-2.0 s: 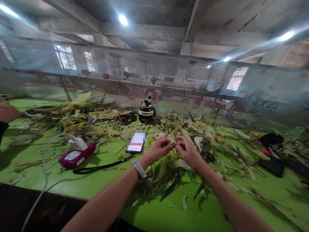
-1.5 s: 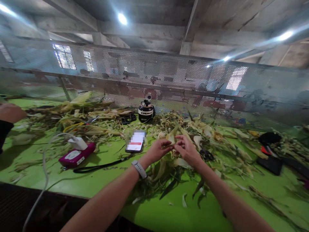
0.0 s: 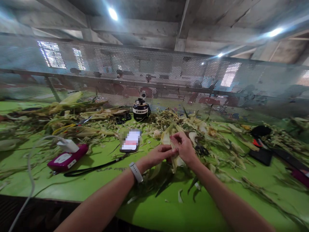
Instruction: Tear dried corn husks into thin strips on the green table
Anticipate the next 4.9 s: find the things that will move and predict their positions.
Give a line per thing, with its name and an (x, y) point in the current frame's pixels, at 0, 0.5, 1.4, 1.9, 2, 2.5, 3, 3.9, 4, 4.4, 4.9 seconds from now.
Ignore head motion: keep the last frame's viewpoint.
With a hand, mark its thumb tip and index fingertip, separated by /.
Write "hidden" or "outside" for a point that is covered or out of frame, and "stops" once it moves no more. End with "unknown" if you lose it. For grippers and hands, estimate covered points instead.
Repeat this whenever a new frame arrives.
pale corn husk strip: (173, 148) (170, 140) (168, 139) (168, 138) (167, 137) (166, 136) (167, 138) (171, 145) (170, 146) (175, 153) (172, 146)
left hand: (178, 151)/(176, 156) (172, 141)/(170, 148) (170, 140)/(169, 147) (167, 137)/(166, 144) (166, 136)/(165, 141) (168, 137)/(168, 138) (167, 137)/(165, 137) (176, 150)/(175, 151) (178, 152)/(175, 154) (180, 155)/(172, 163) (174, 145)/(174, 151)
right hand: (171, 136)/(173, 139) (171, 136)/(174, 142) (169, 137)/(175, 147) (174, 132)/(176, 145) (170, 136)/(171, 148) (161, 147)/(165, 151) (171, 137)/(175, 147) (171, 138)/(171, 134) (169, 141)/(168, 139) (169, 139)/(168, 141) (172, 136)/(176, 145)

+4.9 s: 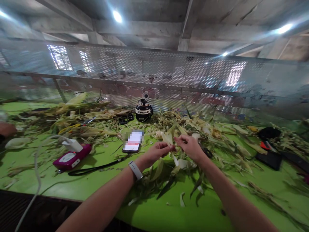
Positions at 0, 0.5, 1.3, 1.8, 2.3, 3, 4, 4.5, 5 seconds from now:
pale corn husk strip: (174, 147) (168, 139) (168, 140) (166, 137) (166, 138) (165, 139) (172, 142) (172, 147) (172, 149)
left hand: (176, 147)/(176, 152) (168, 137)/(170, 141) (166, 136)/(165, 136) (168, 138)/(168, 138) (168, 137)/(168, 136) (167, 139)/(167, 138) (173, 143)/(174, 145) (177, 154)/(176, 156) (173, 143)/(172, 149)
right hand: (174, 137)/(179, 146) (174, 137)/(178, 146) (170, 140)/(172, 148) (165, 146)/(168, 152) (164, 150)/(165, 151) (166, 147)/(165, 150) (174, 136)/(175, 142) (168, 143)/(167, 144) (174, 136)/(176, 147)

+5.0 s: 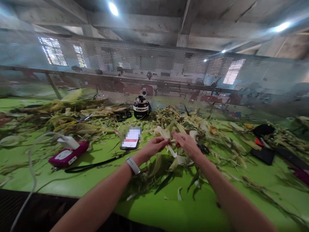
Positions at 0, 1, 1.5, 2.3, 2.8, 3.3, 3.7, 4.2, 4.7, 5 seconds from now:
pale corn husk strip: (170, 146) (162, 135) (162, 135) (165, 139) (169, 139) (169, 138) (164, 137) (168, 139) (170, 136) (170, 135)
left hand: (171, 140)/(171, 146) (164, 133)/(165, 131) (165, 136)/(164, 134) (163, 142)/(164, 144) (170, 140)/(169, 138) (169, 139)/(167, 137) (165, 136)/(162, 137) (167, 143)/(166, 146) (168, 141)/(169, 138) (169, 141)/(169, 136)
right hand: (172, 133)/(174, 144) (162, 143)/(162, 144) (162, 146)/(163, 150) (168, 138)/(169, 140) (169, 137)/(171, 139) (169, 137)/(171, 136) (168, 141)/(167, 142) (172, 139)/(171, 141) (171, 137)/(172, 139) (172, 136)/(172, 138)

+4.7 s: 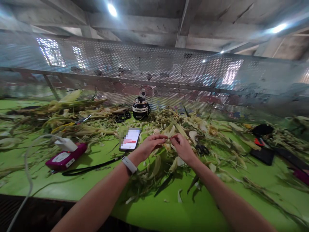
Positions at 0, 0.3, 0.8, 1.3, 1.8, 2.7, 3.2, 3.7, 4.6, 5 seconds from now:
left hand: (167, 142)/(168, 139) (169, 142)/(169, 137) (167, 140)/(167, 141) (168, 139)/(167, 141) (169, 138)/(168, 140) (164, 136)/(162, 133) (167, 139)/(165, 136) (170, 143)/(168, 139) (165, 137)/(165, 135) (172, 146)/(172, 143)
right hand: (171, 138)/(172, 140) (171, 137)/(172, 139) (170, 138)/(170, 140) (169, 139)/(168, 142) (170, 138)/(170, 140) (165, 142)/(167, 143) (169, 139)/(171, 141) (174, 134)/(174, 138) (169, 142)/(167, 141) (173, 136)/(172, 138)

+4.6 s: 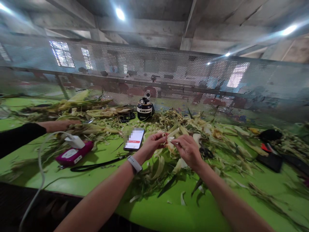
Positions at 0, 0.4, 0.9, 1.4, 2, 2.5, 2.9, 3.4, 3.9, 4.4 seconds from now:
pale corn husk strip: (170, 139) (174, 140) (173, 140) (171, 140) (172, 140) (172, 140) (174, 141) (172, 141) (176, 147) (178, 146)
left hand: (170, 138)/(169, 137) (175, 148)/(176, 145) (174, 143)/(171, 141) (172, 141)/(169, 141) (174, 144)/(167, 141) (174, 144)/(167, 141) (174, 145)/(169, 142) (174, 148)/(174, 144) (179, 158)/(178, 157) (179, 150)/(176, 154)
right hand: (173, 143)/(170, 143) (177, 138)/(176, 140) (177, 137)/(179, 137) (174, 141)/(174, 139) (173, 142)/(175, 138) (173, 142)/(175, 136) (175, 142)/(177, 134) (174, 140)/(174, 142) (176, 137)/(177, 139) (177, 135)/(178, 142)

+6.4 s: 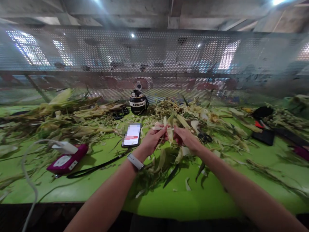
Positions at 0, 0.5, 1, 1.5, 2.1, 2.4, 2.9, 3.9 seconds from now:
pale corn husk strip: (170, 132) (171, 132) (172, 132) (172, 137) (178, 144) (174, 133) (176, 133) (170, 130)
left hand: (170, 128)/(167, 129) (173, 129)/(169, 135) (174, 133)/(169, 137) (180, 144)/(171, 148) (181, 147)/(175, 153) (175, 136)/(175, 140) (177, 138)/(175, 142) (166, 126)/(169, 130)
right hand: (173, 126)/(175, 138) (171, 128)/(174, 137) (174, 128)/(178, 136) (168, 137)/(166, 134) (171, 131)/(170, 133) (175, 125)/(179, 135) (176, 123)/(180, 131) (174, 127)/(176, 137)

